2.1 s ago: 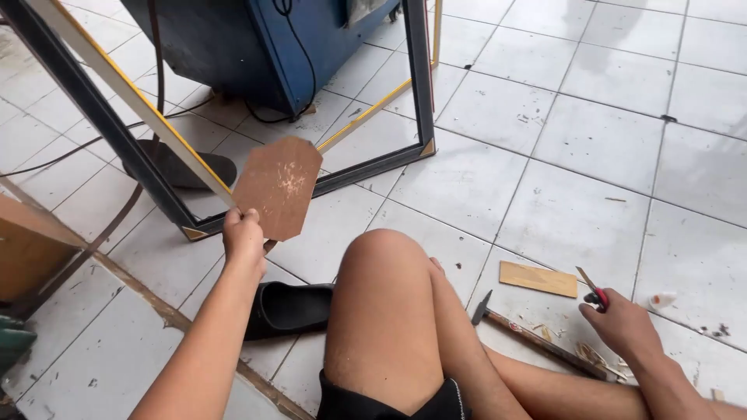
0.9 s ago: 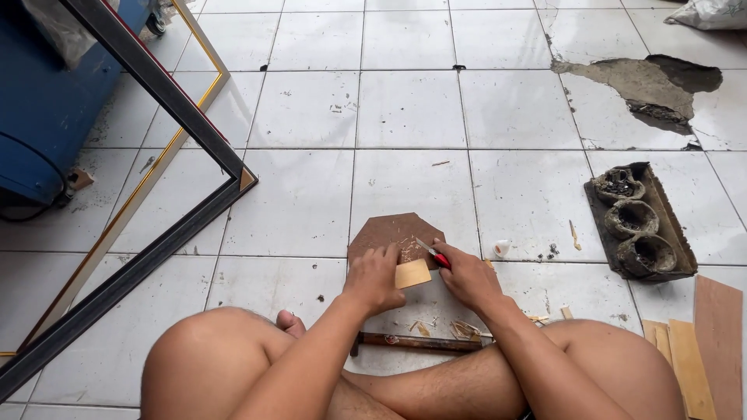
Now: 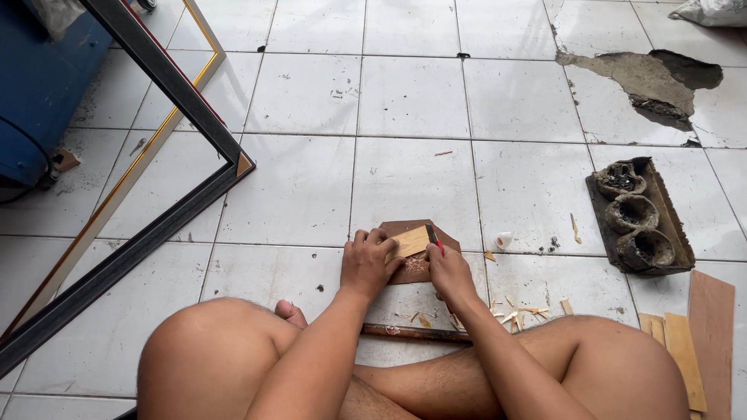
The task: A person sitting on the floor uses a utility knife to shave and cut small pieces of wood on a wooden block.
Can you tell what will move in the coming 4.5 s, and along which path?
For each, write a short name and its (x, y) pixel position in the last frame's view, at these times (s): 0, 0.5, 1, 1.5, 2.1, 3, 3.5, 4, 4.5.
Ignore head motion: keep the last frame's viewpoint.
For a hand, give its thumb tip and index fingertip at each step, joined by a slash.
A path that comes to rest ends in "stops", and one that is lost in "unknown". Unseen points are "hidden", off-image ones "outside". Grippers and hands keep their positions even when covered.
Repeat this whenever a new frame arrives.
red utility knife: (437, 244) (419, 248) (416, 248) (419, 259) (439, 278) (468, 244) (428, 252) (411, 251) (407, 259)
left hand: (399, 259)/(393, 247) (400, 258)/(392, 250) (401, 258)/(392, 250) (399, 261)/(390, 252) (399, 263)/(389, 253) (385, 247)/(389, 239) (396, 270)/(393, 259) (397, 263)/(390, 259) (394, 266)/(388, 262)
right hand: (427, 247)/(425, 264) (415, 255)/(425, 264) (412, 256)/(425, 264) (414, 271)/(425, 278) (434, 285)/(440, 300) (450, 248)/(454, 245) (419, 256)/(427, 258) (409, 259)/(420, 269) (407, 268)/(420, 277)

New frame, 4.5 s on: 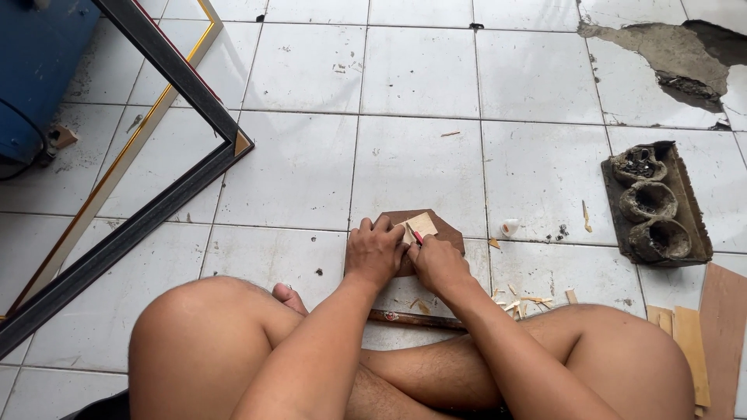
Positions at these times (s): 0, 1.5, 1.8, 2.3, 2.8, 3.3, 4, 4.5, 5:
red utility knife: (417, 236) (488, 216) (476, 216) (463, 218) (436, 233) (419, 232) (417, 241) (419, 250) (427, 268)
light wood strip: (411, 229) (396, 247) (398, 237) (411, 231) (409, 231) (414, 227) (414, 231) stops
left hand: (403, 243)/(397, 238) (403, 232)/(405, 221) (398, 224)/(404, 208) (393, 239)/(382, 224) (400, 252)/(394, 236) (403, 245)/(396, 241) stops
right hand: (417, 245)/(430, 254) (460, 223)/(465, 222) (457, 226)/(474, 204) (438, 236)/(447, 223) (431, 240)/(439, 248) (414, 243)/(429, 253) (413, 251)/(427, 262) (416, 265)/(428, 275) (423, 283)/(438, 293)

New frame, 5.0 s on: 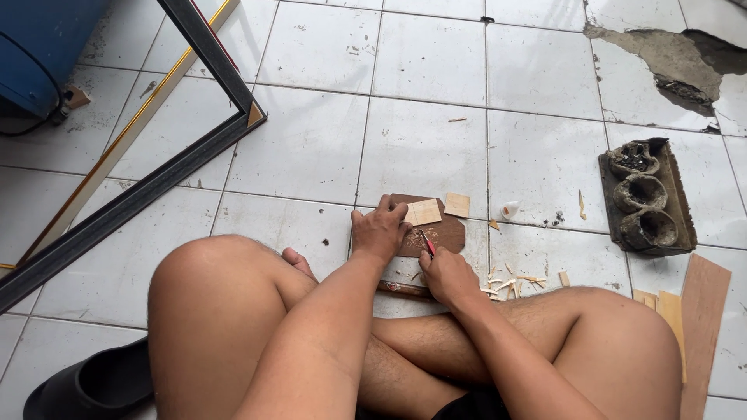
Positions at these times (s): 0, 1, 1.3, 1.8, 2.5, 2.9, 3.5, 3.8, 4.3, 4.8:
red utility knife: (428, 244) (429, 205) (422, 204) (423, 213) (462, 212) (450, 206) (473, 196) (447, 207) (454, 201) (455, 199)
left hand: (406, 225)/(401, 220) (408, 224)/(403, 207) (408, 217)/(400, 210) (407, 218)/(400, 212) (406, 224)/(402, 203) (411, 213)/(414, 207) (408, 222)/(409, 191) (409, 219)/(411, 195) (404, 224)/(413, 202) (419, 227)/(426, 209)
right hand: (425, 256)/(437, 269) (424, 209)/(431, 220) (418, 211)/(429, 220) (420, 220)/(430, 231) (442, 224)/(449, 233) (431, 220)/(437, 204) (456, 197)/(465, 186) (434, 216)/(436, 212) (440, 207)/(441, 203) (442, 205)/(443, 201)

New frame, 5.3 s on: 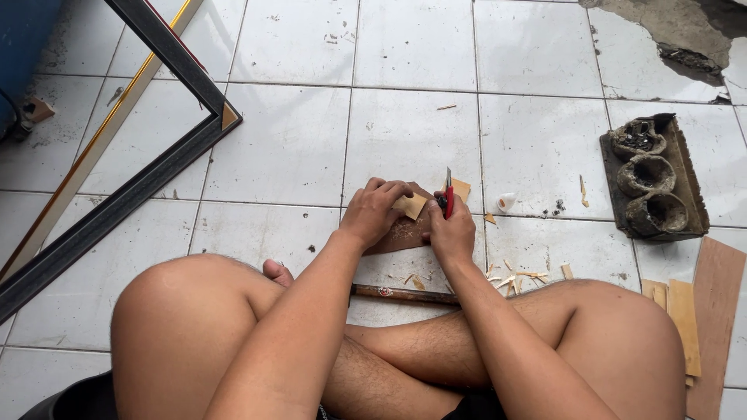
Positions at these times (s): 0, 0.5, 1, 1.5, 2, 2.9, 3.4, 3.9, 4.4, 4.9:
red utility knife: (448, 197) (424, 192) (413, 196) (410, 195) (416, 212) (449, 210) (452, 200) (454, 203) (451, 208) (427, 198)
light wood strip: (411, 205) (409, 196) (409, 194) (407, 194) (409, 198) (411, 197) (429, 178) (415, 173) (409, 198) (419, 195)
left hand: (401, 212)/(408, 197) (401, 203)/(396, 205) (394, 201)/(394, 203) (393, 201)/(393, 202) (401, 205)/(391, 203) (404, 199)/(398, 198) (422, 185)/(409, 156) (404, 173)/(407, 176) (395, 213)/(395, 200) (401, 203)/(402, 207)
right hand: (433, 204)/(435, 198) (418, 198)/(427, 209) (409, 202)/(422, 212) (409, 203)/(421, 211) (411, 222)/(424, 234) (443, 216)/(440, 238) (444, 204)/(438, 221) (443, 204)/(438, 219) (440, 208)/(436, 222) (422, 203)/(430, 214)

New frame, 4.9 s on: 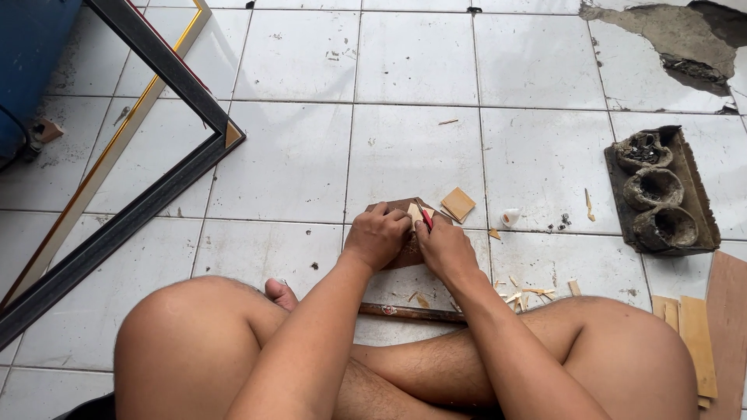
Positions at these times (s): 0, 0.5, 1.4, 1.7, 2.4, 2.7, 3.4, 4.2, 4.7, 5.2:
red utility knife: (426, 218) (421, 219) (420, 220) (429, 240) (442, 256) (462, 237) (438, 235) (460, 239) (414, 251) (413, 254)
light wood strip: (418, 215) (418, 216) (417, 218) (418, 225) (418, 229) (414, 228) (373, 233) (422, 243) (387, 229) (386, 231)
triangular wood piece: hidden hidden hidden hidden hidden hidden (412, 244) (434, 244) stops
left hand: (400, 223)/(401, 226) (402, 220)/(400, 224) (403, 222)/(398, 224) (410, 229)/(398, 227) (409, 232)/(413, 218) (406, 217)/(407, 221) (378, 243)/(378, 236) (421, 253)/(423, 235) (389, 236)/(387, 231) (387, 238)/(386, 231)
right hand: (421, 224)/(430, 234) (418, 228)/(430, 235) (414, 228)/(427, 237) (424, 252)/(436, 261) (438, 267)/(443, 289) (437, 252)/(446, 246) (419, 255)/(423, 250) (438, 228)/(440, 234) (407, 264)/(423, 269) (411, 267)/(427, 272)

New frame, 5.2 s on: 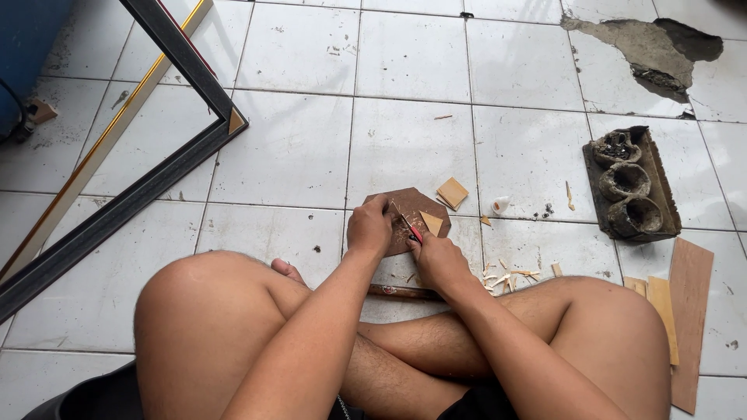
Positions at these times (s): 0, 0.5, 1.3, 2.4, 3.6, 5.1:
red utility knife: (414, 232) (417, 235) (439, 228) (425, 227) (412, 247) (409, 247)
light wood strip: (390, 210) (390, 211) (406, 213) (391, 218) (388, 221) (388, 224)
left hand: (391, 216)/(390, 210) (389, 218)/(390, 210) (405, 216)/(411, 212) (387, 217)/(384, 219) (379, 215)/(384, 232) (379, 221)/(384, 230)
right hand: (413, 243)/(426, 250) (413, 245)/(426, 255) (427, 217)/(422, 226) (412, 236)/(416, 253) (410, 251)/(419, 263) (406, 249)/(417, 267)

